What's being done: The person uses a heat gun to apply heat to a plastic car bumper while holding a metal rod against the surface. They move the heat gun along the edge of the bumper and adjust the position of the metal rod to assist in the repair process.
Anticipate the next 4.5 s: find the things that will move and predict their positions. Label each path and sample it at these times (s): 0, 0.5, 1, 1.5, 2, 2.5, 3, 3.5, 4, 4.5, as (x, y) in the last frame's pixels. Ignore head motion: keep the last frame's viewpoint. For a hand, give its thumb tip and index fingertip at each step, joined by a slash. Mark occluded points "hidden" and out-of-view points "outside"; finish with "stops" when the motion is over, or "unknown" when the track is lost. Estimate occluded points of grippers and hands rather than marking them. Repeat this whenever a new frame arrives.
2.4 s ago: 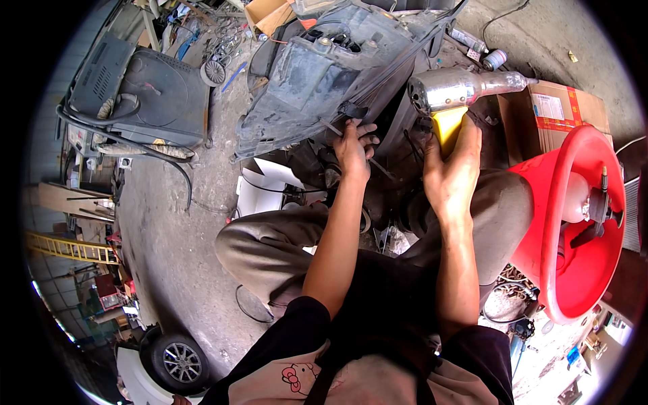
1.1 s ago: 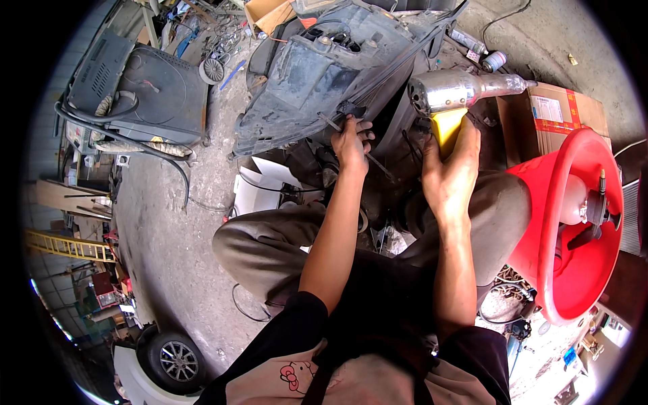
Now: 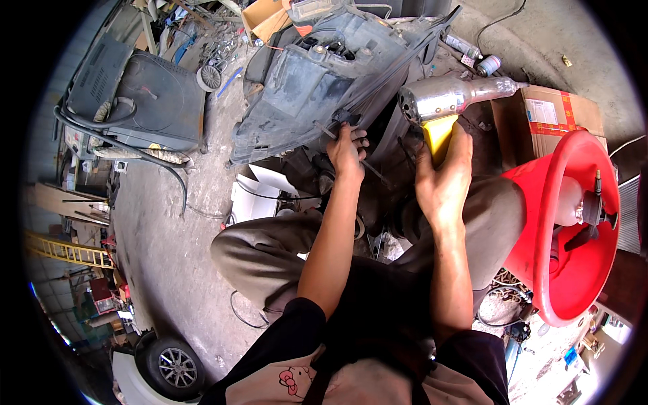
left hand: (343, 123)/(354, 126) (340, 123)/(353, 127) (339, 122)/(353, 126) (339, 122)/(353, 127) (339, 122)/(352, 127) (338, 122)/(353, 125) (338, 122)/(353, 126) (338, 121)/(352, 127) (333, 122)/(352, 128) (328, 122)/(352, 127)

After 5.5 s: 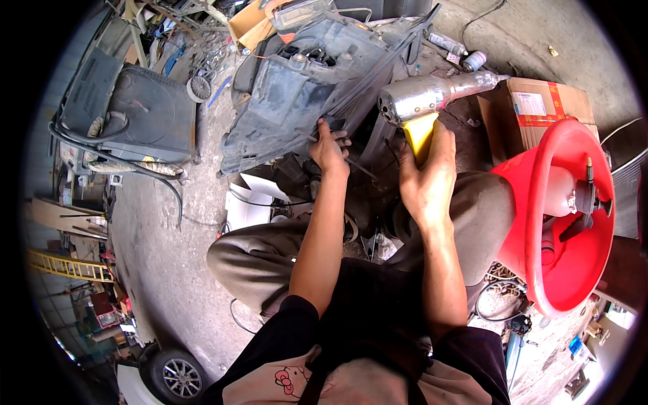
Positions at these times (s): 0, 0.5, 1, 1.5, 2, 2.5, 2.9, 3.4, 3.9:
silver heat gun with yellow handle: (420, 99) (420, 98) (420, 97) (429, 101) (434, 102) (428, 99) (429, 95) (423, 95) (437, 97)
thin dark rod: (341, 156) (335, 155) (330, 155) (339, 155) (320, 182) (218, 185) (208, 171) (216, 195) (186, 246)
large gray plastic car part (headlight housing): (312, 89) (312, 89) (312, 89) (312, 89) (312, 89) (312, 89) (306, 90) (308, 93) (290, 124)
left hand: (316, 118)/(331, 129) (310, 117)/(320, 124) (313, 118)/(322, 124) (322, 122)/(331, 128) (316, 146)/(336, 150) (237, 158)/(228, 162) (215, 140)/(220, 157) (211, 165)/(225, 170) (171, 195)/(185, 199)
right hand: (408, 147)/(433, 119) (399, 157)/(428, 122) (408, 151)/(434, 119) (417, 146)/(437, 119) (421, 146)/(444, 119) (416, 150)/(440, 120) (415, 150)/(442, 121) (411, 149)/(437, 118) (424, 146)/(447, 118)

